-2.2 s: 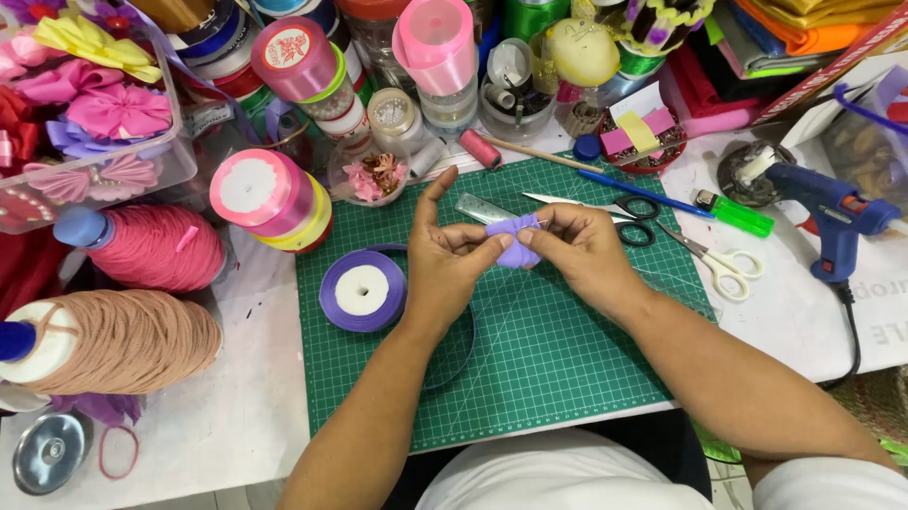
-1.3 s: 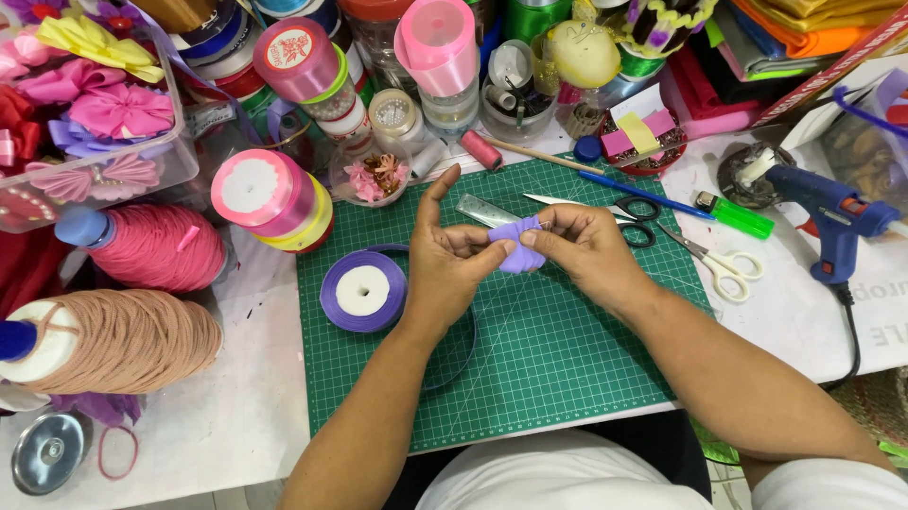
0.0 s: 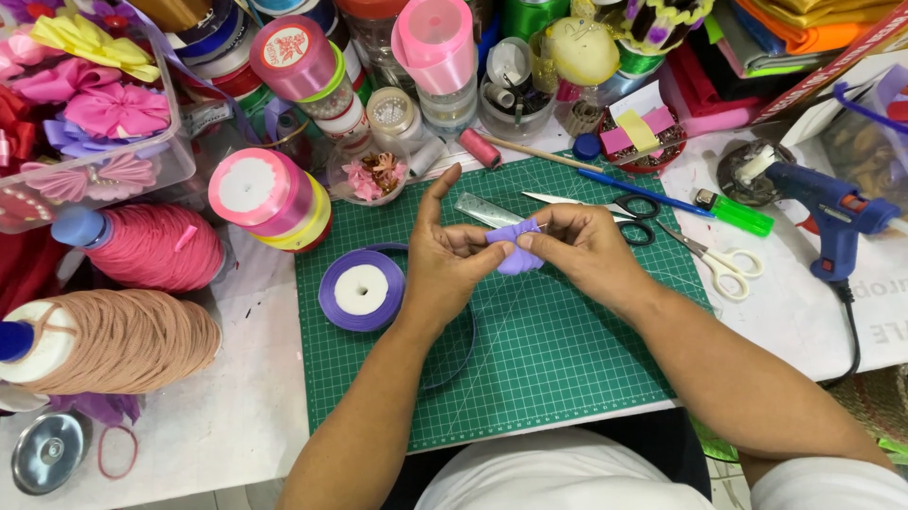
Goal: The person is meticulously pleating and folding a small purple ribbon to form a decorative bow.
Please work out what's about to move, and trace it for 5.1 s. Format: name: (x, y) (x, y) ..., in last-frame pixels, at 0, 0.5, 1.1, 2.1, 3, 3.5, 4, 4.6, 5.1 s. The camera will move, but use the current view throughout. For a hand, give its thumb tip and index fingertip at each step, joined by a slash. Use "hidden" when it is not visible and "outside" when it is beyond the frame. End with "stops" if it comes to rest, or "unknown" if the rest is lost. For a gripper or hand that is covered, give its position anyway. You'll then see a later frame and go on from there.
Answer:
small pleated purple ribbon piece: (516, 248) (518, 246) (511, 238) (517, 251) (505, 238) (500, 239) (503, 252) (496, 234) (498, 234)
sewing needle with white thread: (541, 225) (541, 225) (533, 222) hidden (531, 223) (515, 229) hidden hidden hidden
left hand: (511, 249)/(455, 167) (515, 248)/(465, 173) (506, 234)/(449, 172) (513, 249)/(485, 179) (501, 233)/(451, 183) (503, 239)/(457, 187) (505, 251)/(472, 184) (492, 228)/(442, 178) (497, 230)/(444, 188)
right hand: (509, 243)/(505, 240) (506, 240)/(503, 239) (524, 224)/(521, 223) (521, 235)/(518, 239) (526, 224)/(525, 229) (517, 235)/(514, 234) (511, 233)/(523, 241) (512, 248)/(507, 240) (502, 249)/(506, 239)

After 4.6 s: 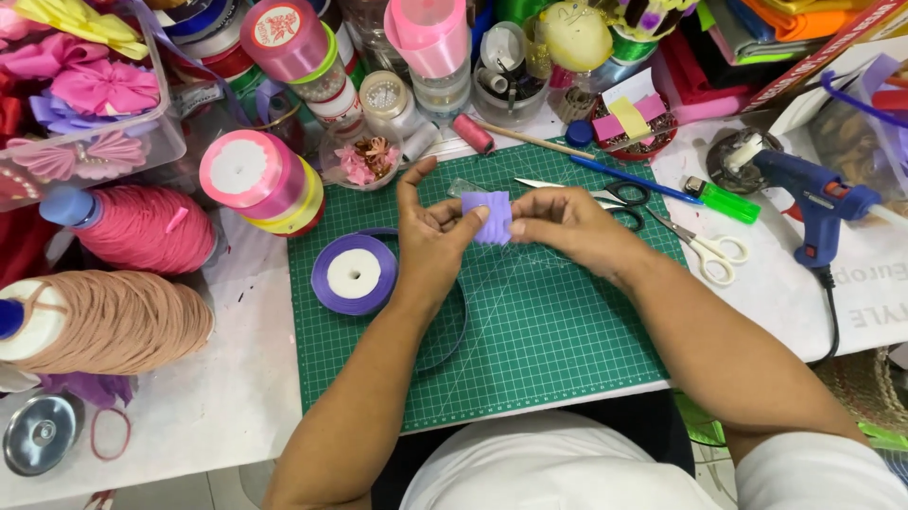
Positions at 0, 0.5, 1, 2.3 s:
left hand: (485, 211)/(435, 161) (490, 213)/(437, 170) (492, 220)/(441, 166) (496, 232)/(467, 171)
right hand: (504, 230)/(499, 222) (495, 232)/(499, 221) (509, 210)/(506, 201) (504, 218)/(503, 220)

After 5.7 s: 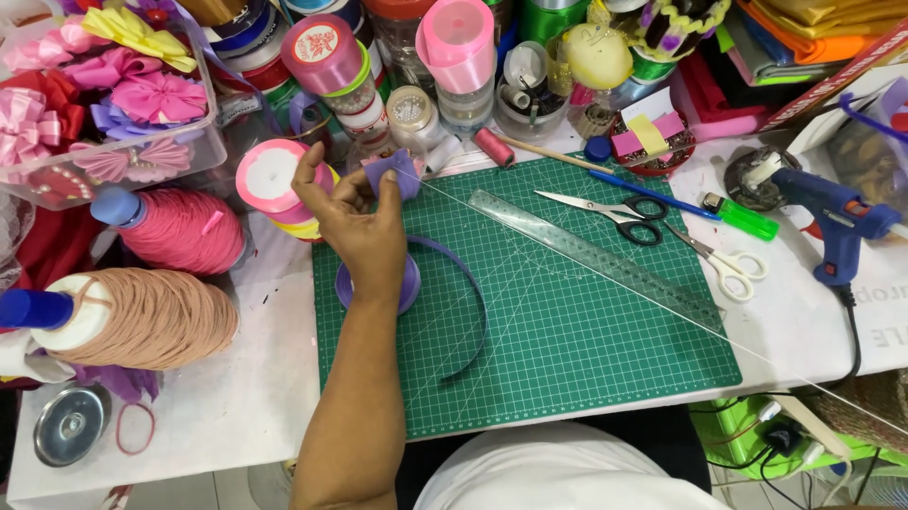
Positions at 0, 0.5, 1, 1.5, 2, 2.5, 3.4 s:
small pleated purple ribbon piece: (393, 176) (366, 169) (356, 167) (425, 182) (482, 213) (495, 220) (508, 230)
sewing needle with white thread: hidden hidden (655, 283) (649, 302) (526, 213) (547, 195) (533, 213)
left hand: (386, 179)/(316, 150) (357, 176)/(289, 156) (346, 173)/(278, 157) (414, 180)/(353, 148) (477, 213)/(418, 167) (490, 219)/(438, 170) (505, 229)/(455, 176)

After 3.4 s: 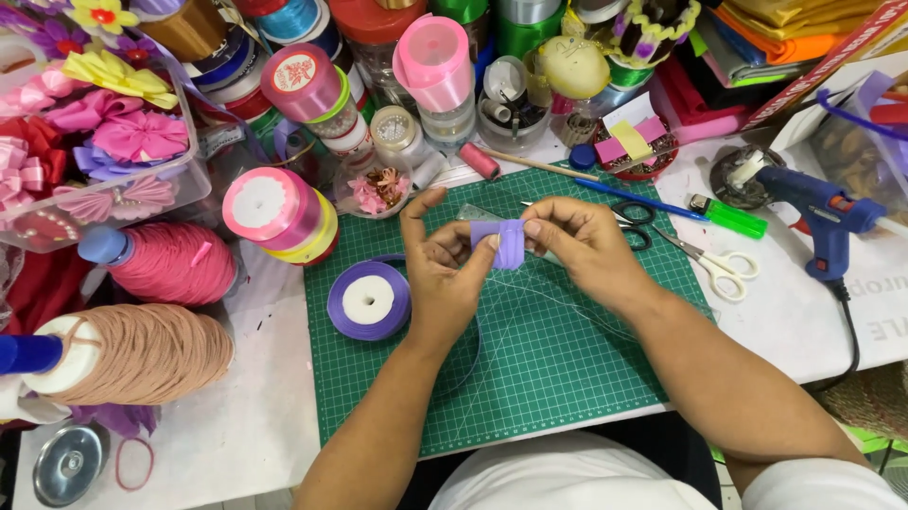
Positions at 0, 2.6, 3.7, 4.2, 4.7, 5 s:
small pleated purple ribbon piece: (499, 242) (451, 225) (516, 258) stops
sewing needle with white thread: (524, 224) hidden (526, 251) (526, 251) (523, 257) (521, 258)
left hand: (496, 242)/(442, 192) (449, 220)/(389, 180) (513, 258)/(474, 208) (513, 259)/(475, 209) (512, 257)/(482, 216) (508, 255)/(484, 219)

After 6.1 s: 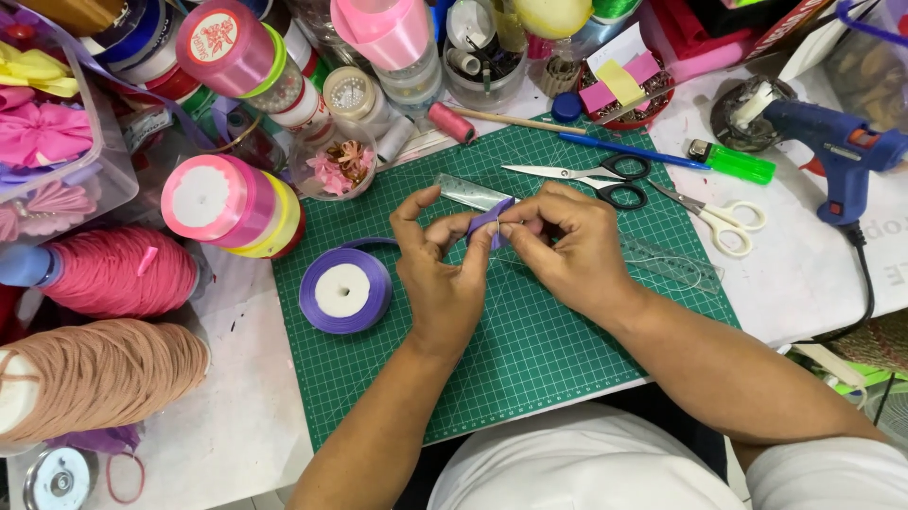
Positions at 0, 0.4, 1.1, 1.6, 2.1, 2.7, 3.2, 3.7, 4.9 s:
small pleated purple ribbon piece: (490, 222) (494, 235) (496, 248) (497, 249) (502, 252) (494, 237) stops
left hand: (490, 227)/(434, 191) (492, 229)/(445, 184) (501, 238)/(496, 217) (497, 236)/(496, 216) (502, 239)/(499, 217) (497, 231)/(483, 196) (497, 223)/(485, 215) (498, 225)/(488, 218) (485, 224)/(466, 177)

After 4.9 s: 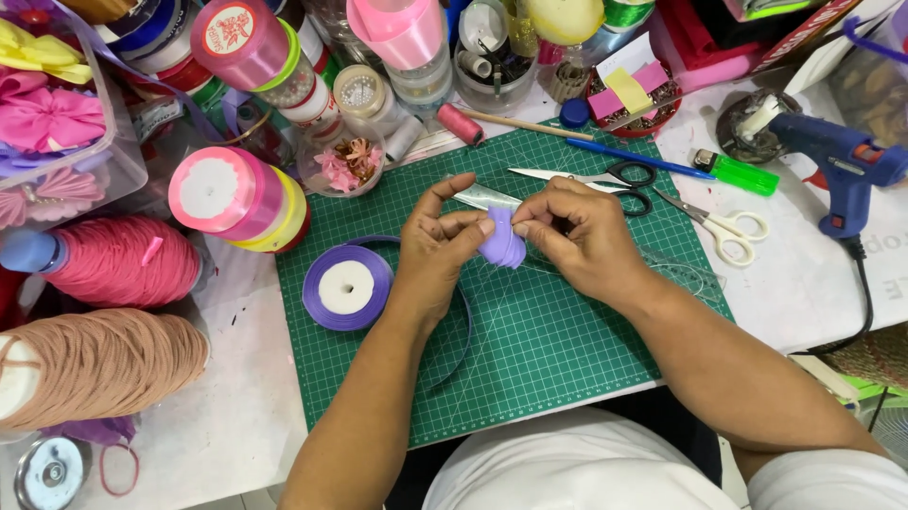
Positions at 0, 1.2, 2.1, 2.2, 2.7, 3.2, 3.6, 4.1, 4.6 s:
small pleated purple ribbon piece: (502, 238) (506, 233) (505, 213) (504, 212) (504, 227) (502, 230) stops
left hand: (492, 225)/(473, 178) (497, 221)/(434, 166) (495, 223)/(473, 192) (495, 226)/(484, 201) (492, 218)/(427, 159) (486, 219)/(429, 162) (492, 221)/(434, 162) (487, 214)/(481, 202) (498, 214)/(493, 208)

